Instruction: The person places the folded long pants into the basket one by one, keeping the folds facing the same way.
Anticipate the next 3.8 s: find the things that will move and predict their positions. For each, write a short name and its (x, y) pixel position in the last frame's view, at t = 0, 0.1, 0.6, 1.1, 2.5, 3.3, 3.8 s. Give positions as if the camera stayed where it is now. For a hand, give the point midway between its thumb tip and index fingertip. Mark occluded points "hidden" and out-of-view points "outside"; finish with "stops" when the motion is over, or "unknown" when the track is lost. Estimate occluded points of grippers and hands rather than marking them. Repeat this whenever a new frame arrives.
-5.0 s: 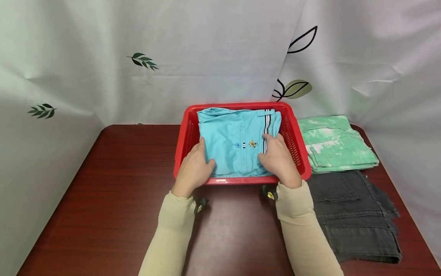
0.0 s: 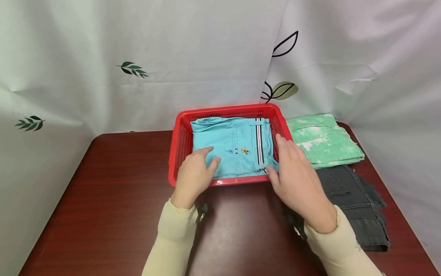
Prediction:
left hand: (213, 155) (215, 155) (233, 159) (261, 172) (292, 197) (292, 201) (292, 203)
right hand: (270, 155) (276, 156) (298, 172) (309, 191) (320, 229) (328, 235) (335, 237)

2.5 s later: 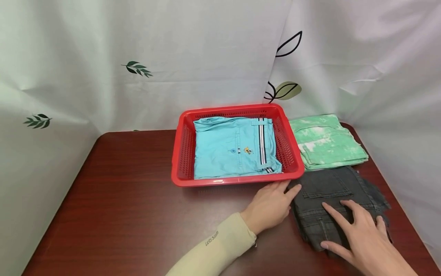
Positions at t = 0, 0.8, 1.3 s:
right hand: (322, 229) (330, 236) (337, 238)

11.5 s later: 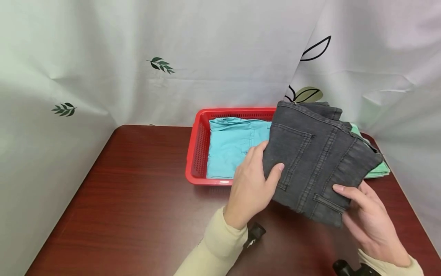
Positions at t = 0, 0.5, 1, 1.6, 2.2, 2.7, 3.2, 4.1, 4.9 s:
folded dark gray jeans: (318, 163) (307, 159) (296, 153) (283, 147) (270, 142) (261, 141) (253, 139) (246, 142) (241, 144)
left hand: (274, 153) (265, 150) (258, 146) (246, 142) (233, 137) (225, 135) (218, 135) (212, 140) (210, 147)

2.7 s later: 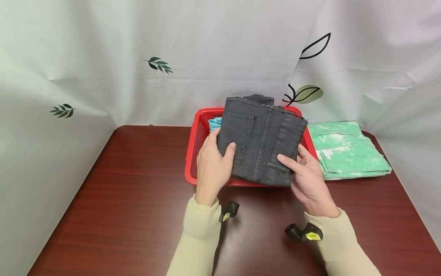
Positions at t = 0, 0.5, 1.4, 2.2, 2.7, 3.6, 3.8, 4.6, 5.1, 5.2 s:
folded dark gray jeans: (260, 141) (252, 138) (245, 142) (241, 144) (240, 145) stops
left hand: (224, 135) (217, 135) (211, 140) (209, 147) (209, 147) (216, 152) (217, 153) (217, 152) stops
right hand: (280, 145) (273, 140) (262, 140) (257, 144) (258, 144) (261, 143) (261, 143) (261, 139) (275, 139) (280, 139)

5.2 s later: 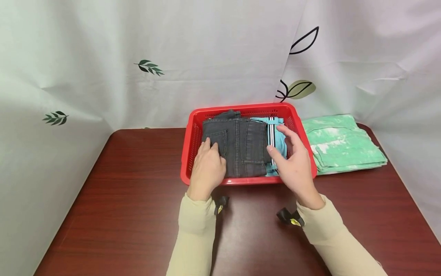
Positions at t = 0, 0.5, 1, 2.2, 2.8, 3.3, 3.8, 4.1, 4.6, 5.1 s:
folded green tie-dye pants: (341, 144) (341, 144) (341, 144) (341, 143) (345, 151) (346, 158) (349, 167) (351, 173) (355, 182) (354, 185)
left hand: (214, 150) (220, 149) (230, 147) (268, 154) (287, 167) (305, 184) (321, 198) (327, 205) (328, 200) (329, 189)
right hand: (272, 136) (296, 136) (322, 136) (311, 156) (319, 169) (332, 182) (346, 195) (356, 204) (367, 213) (373, 212)

